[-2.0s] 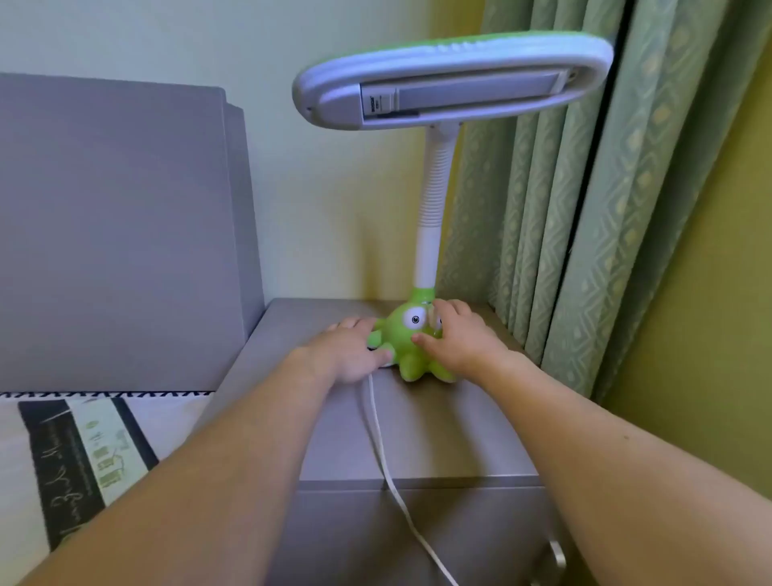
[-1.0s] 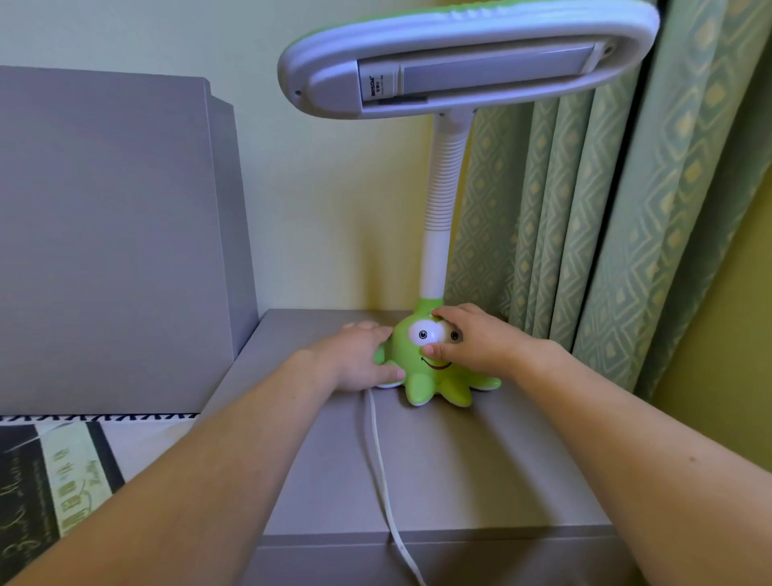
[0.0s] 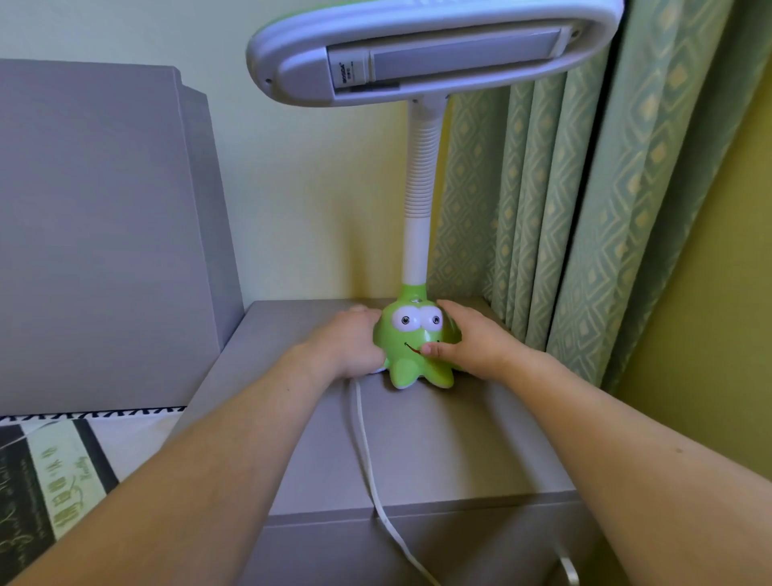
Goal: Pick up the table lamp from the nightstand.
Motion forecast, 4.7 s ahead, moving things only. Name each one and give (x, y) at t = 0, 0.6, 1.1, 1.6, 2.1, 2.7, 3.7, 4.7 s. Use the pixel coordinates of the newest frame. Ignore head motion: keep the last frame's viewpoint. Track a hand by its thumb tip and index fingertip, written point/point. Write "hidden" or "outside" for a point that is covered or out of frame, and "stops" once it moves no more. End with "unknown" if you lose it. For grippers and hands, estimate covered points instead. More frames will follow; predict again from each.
left hand: (386, 351)/(386, 331) (608, 463)/(591, 403) outside outside/(609, 564) outside/(600, 562) outside/(587, 559) outside/(582, 562) (588, 562)/(603, 510)
right hand: (419, 348)/(434, 301) (640, 473)/(644, 453) outside outside outside outside/(663, 584) outside (749, 560)/(714, 544)

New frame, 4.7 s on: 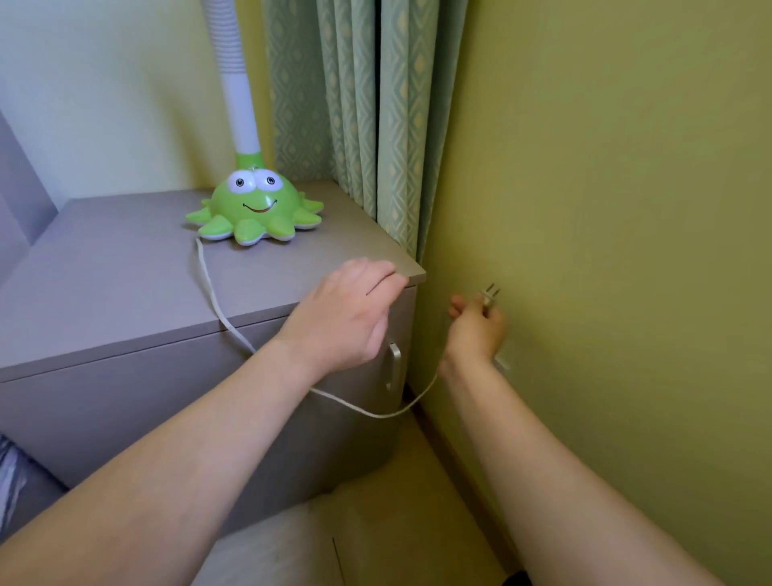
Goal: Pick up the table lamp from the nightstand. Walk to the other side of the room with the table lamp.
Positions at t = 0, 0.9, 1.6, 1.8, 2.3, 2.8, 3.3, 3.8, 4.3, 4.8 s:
green and white octopus table lamp: (238, 91) (238, 91) (238, 91) (238, 91) (257, 104) (262, 83) hidden hidden hidden hidden
white power plug with cord: (487, 300) (329, 72) outside outside outside outside hidden hidden hidden hidden
left hand: (379, 310)/(392, 280) (244, 92)/(221, 88) outside outside outside/(238, 11) outside unknown
right hand: (481, 297)/(466, 295) (321, 77)/(309, 82) outside outside outside outside unknown

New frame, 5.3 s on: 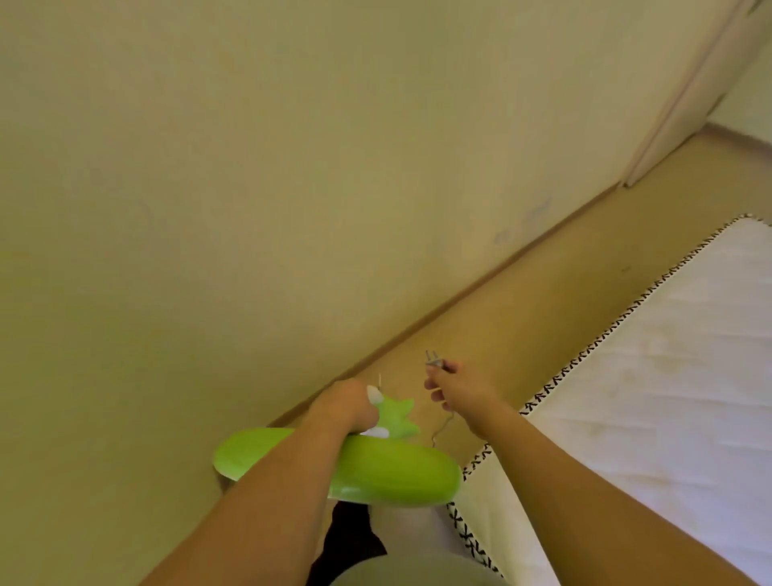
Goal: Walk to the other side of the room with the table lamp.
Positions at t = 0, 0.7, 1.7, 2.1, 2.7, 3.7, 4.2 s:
green and white octopus table lamp: (362, 453) (461, 277) (710, 136) outside outside outside outside
white power plug with cord: (434, 362) (555, 234) outside outside outside outside hidden
left hand: (370, 416)/(368, 397) (485, 247)/(491, 245) (752, 105)/(752, 111) outside outside outside outside
right hand: (430, 367)/(425, 371) (546, 235)/(541, 236) outside outside outside outside outside

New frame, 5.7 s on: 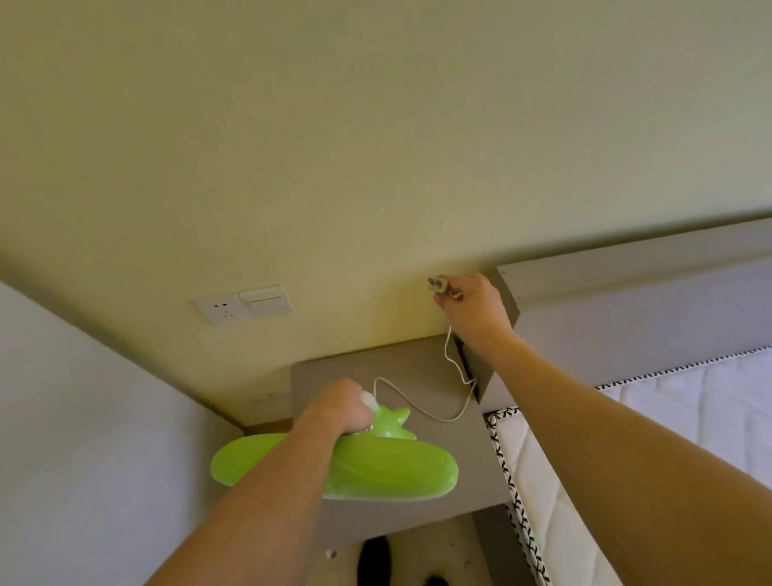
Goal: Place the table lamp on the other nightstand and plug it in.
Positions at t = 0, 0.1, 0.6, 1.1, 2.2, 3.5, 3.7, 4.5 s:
green and white octopus table lamp: (359, 451) (359, 452) (363, 451) (356, 435) stops
white power plug with cord: (439, 285) (434, 294) (424, 331) (441, 317) (163, 252) (313, 399) (300, 402) (300, 402)
left hand: (362, 421)/(361, 403) (362, 418)/(360, 405) (364, 410)/(360, 398) (346, 395)/(340, 398) (160, 327)/(166, 314) (266, 404)/(273, 409) (248, 401)/(248, 411) (129, 484)/(143, 481)
right hand: (438, 292)/(431, 280) (433, 301)/(425, 289) (419, 340)/(414, 342) (433, 323)/(434, 318) (148, 264)/(148, 255) (315, 396)/(313, 390) (301, 383)/(299, 375) (215, 505)/(210, 487)

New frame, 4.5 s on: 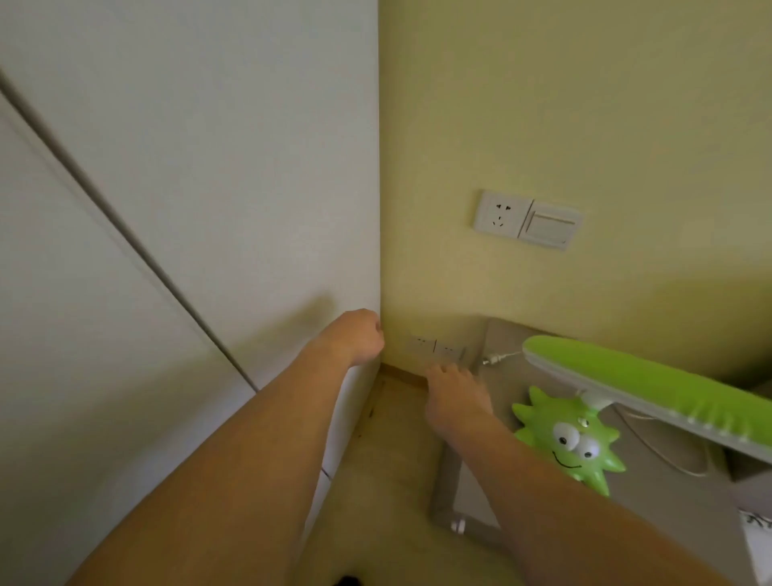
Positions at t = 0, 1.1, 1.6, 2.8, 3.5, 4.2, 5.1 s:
white power plug with cord: (493, 359) (476, 351) hidden (416, 350) stops
left hand: (374, 329)/(377, 336) (483, 359)/(476, 361) (385, 376)/(378, 384) (418, 349)/(421, 353) (418, 349)/(422, 354) (419, 351)/(424, 352) (407, 346)/(409, 349)
right hand: (438, 397)/(431, 378) (505, 391)/(518, 360) (435, 382)/(437, 351) (442, 376)/(435, 344) (444, 368)/(443, 364) (447, 377)/(446, 370) (439, 381)/(441, 369)

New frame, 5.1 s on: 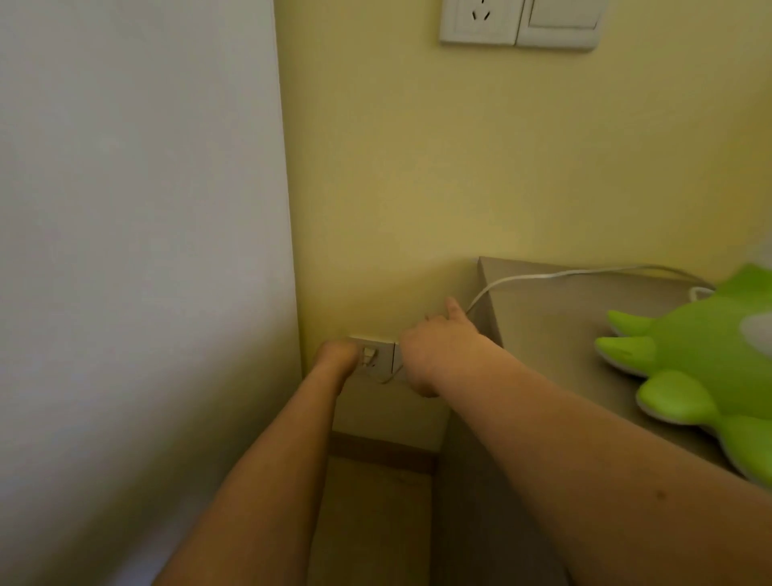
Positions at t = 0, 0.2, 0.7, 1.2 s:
left hand: (348, 347)/(352, 358) (348, 337)/(355, 349) (524, 283)/(531, 289) (624, 296)/(626, 276)
right hand: (418, 364)/(416, 350) (425, 349)/(420, 324) (680, 307)/(651, 250) outside

